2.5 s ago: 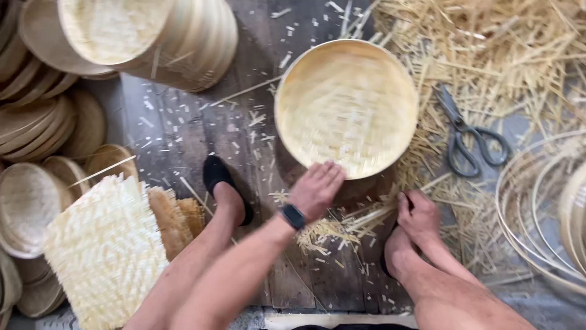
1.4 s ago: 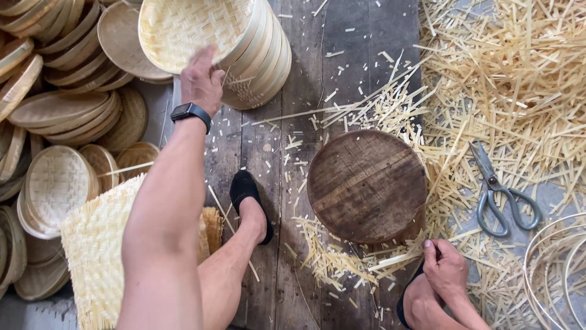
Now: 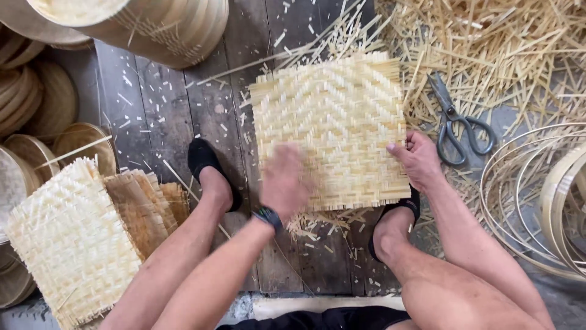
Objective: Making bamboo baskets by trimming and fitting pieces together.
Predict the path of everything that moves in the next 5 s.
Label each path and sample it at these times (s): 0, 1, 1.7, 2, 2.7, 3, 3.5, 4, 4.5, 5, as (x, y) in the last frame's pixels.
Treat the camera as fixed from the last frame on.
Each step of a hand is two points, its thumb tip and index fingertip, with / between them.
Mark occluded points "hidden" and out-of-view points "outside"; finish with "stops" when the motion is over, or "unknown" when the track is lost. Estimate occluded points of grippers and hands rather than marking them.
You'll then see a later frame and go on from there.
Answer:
woven bamboo mat: (330, 134) (346, 114) (312, 130) (312, 126) (317, 145) stops
bamboo hoop: hidden hidden outside outside (459, 97) (339, 136) (319, 133) (320, 139) (328, 135) (325, 138)
left hand: (310, 178)/(297, 148) (331, 171)/(328, 172) (268, 146)/(255, 141) (270, 142)/(249, 130) (290, 123)/(331, 111) (220, 126)/(257, 124) (224, 120)/(244, 131) (265, 149)/(257, 141) (271, 149)/(265, 144) (269, 151)/(265, 146)
right hand: (388, 146)/(392, 139) (331, 169)/(329, 136) (575, 183)/outside outside (512, 213)/(493, 167) (504, 77)/(464, 76) (437, 97)/(421, 103) (387, 129)/(390, 118) (392, 125)/(397, 120) (389, 126)/(395, 120)

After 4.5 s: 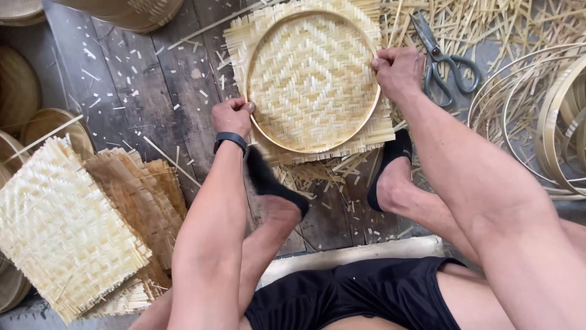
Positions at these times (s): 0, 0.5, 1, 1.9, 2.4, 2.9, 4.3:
woven bamboo mat: (311, 81) (311, 81) (311, 81) (318, 49) (322, 60) (315, 65) (318, 82)
bamboo hoop: (312, 79) (309, 83) (309, 85) (318, 54) (322, 62) (314, 68) (317, 84)
left hand: (251, 105)/(244, 100) (249, 107)/(244, 102) (250, 108)/(241, 101) outside outside/(303, 17) (271, 9)/(261, 31) (247, 61)/(254, 83)
right hand: (376, 62)/(380, 56) (373, 64)/(377, 58) (369, 64)/(375, 52) (289, 125)/(285, 102) outside/(325, 4) (349, 6)/(349, 36) (366, 100)/(364, 102)

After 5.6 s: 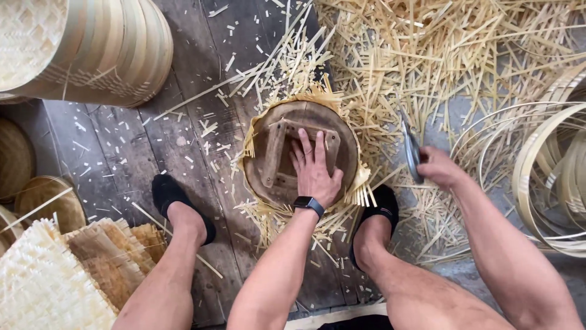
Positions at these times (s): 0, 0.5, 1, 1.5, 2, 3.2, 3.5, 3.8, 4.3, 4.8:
woven bamboo mat: (307, 97) (303, 102) (299, 100) (279, 112) (296, 112) (278, 115) (290, 115) (308, 115) (254, 123) (277, 116)
bamboo hoop: (301, 154) (301, 158) (300, 156) (301, 161) (302, 165) (299, 167) stops
round wooden mold: (301, 154) (301, 158) (300, 156) (301, 161) (302, 165) (299, 167) stops
metal scissors: (411, 148) (375, 145) (383, 133) (381, 133) (377, 132) (369, 129) (352, 127) (373, 134) (374, 136) (364, 134)
left hand: (338, 171)/(316, 131) (336, 173)/(318, 131) (325, 186)/(326, 141) (314, 201)/(335, 163) (344, 178)/(306, 149) (303, 219)/(317, 178) (345, 166)/(295, 140) (325, 191)/(309, 145) (313, 202)/(323, 160) (334, 170)/(290, 153)
right hand: (412, 172)/(411, 162) (376, 156)/(396, 152) (391, 139)/(411, 141) (382, 140)/(408, 137) (378, 142)/(401, 130) (385, 134)/(398, 134) (359, 135)/(380, 117) (390, 138)/(397, 134) (375, 142)/(397, 137) (370, 150)/(391, 134)

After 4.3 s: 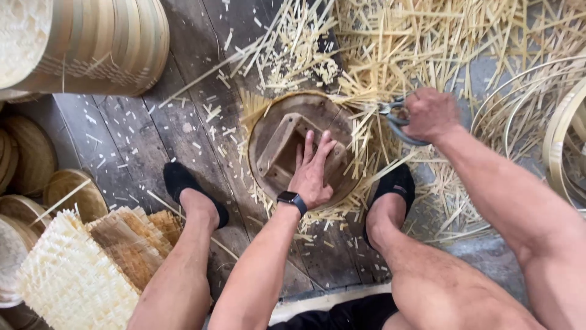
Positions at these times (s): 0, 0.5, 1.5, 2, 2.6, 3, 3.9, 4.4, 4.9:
woven bamboo mat: (258, 105) (281, 97) hidden hidden hidden hidden hidden hidden hidden
bamboo hoop: (307, 151) (306, 152) (309, 149) (311, 153) (308, 156) (306, 154) (310, 157) (310, 168) (323, 144)
round wooden mold: (307, 152) (306, 153) (309, 150) (311, 154) (308, 156) (306, 155) (310, 158) (310, 168) (324, 145)
metal scissors: (388, 110) (377, 109) (370, 100) (359, 99) (360, 101) (420, 73) (465, 86) stops
left hand: (325, 185)/(333, 140) (345, 150)/(298, 135) (326, 193)/(323, 143) (314, 199)/(331, 153) (300, 199)/(330, 163) (316, 186)/(319, 175) (301, 89)/(294, 97) (262, 136)/(258, 136) (275, 167)/(276, 172)
right hand: (390, 117)/(415, 110) (385, 125)/(408, 106) (388, 97)/(398, 87) (366, 115)/(392, 88) (372, 113)/(391, 91) (420, 94)/(438, 104) (380, 146)/(380, 136) (369, 171)/(371, 168) (386, 143)/(387, 138)

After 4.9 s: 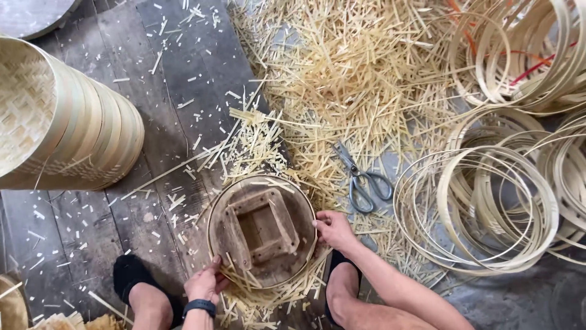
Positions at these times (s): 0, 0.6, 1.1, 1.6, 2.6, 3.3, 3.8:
woven bamboo mat: hidden hidden (216, 206) (249, 190) (242, 228) (213, 165) outside
bamboo hoop: (263, 231) (260, 228) (239, 207) (256, 184) (247, 226) (218, 161) outside
round wooden mold: (263, 231) (259, 228) (253, 209) (306, 230) hidden (203, 262) (203, 262)
left hand: (217, 258)/(218, 263) (257, 279)/(251, 278) (225, 240)/(210, 247) (248, 220)/(229, 196) (204, 178)/(222, 177) (196, 225)/(202, 223) outside
right hand: (313, 224)/(314, 221) (314, 236)/(316, 233) (259, 207)/(251, 201) (356, 199)/(330, 193) (319, 241)/(316, 242) (323, 239)/(320, 243) (325, 239)/(324, 243)

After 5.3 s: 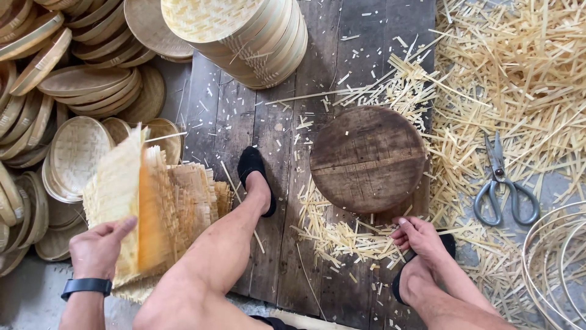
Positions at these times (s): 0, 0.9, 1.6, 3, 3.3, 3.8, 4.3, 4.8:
woven bamboo mat: (119, 202) (373, 168) (347, 156) (362, 158) (365, 165) stops
woven bamboo backing sheet: (154, 209) hidden (408, 159) hidden hidden hidden hidden hidden
bamboo hoop: hidden hidden hidden outside outside (407, 132) (385, 151) (369, 163)
left hand: (204, 191)/(193, 165) (348, 208)/(336, 188) (322, 169)/(317, 172) (319, 164)/(285, 147) (329, 143)/(300, 128) (297, 128)/(323, 131) (296, 141)/(304, 154) (315, 168)/(310, 158)
right hand: (401, 221)/(393, 222) (426, 186)/(428, 182) (369, 196)/(372, 168) outside outside (557, 139)/(512, 127) (500, 126)/(473, 142) (428, 168)/(435, 159)

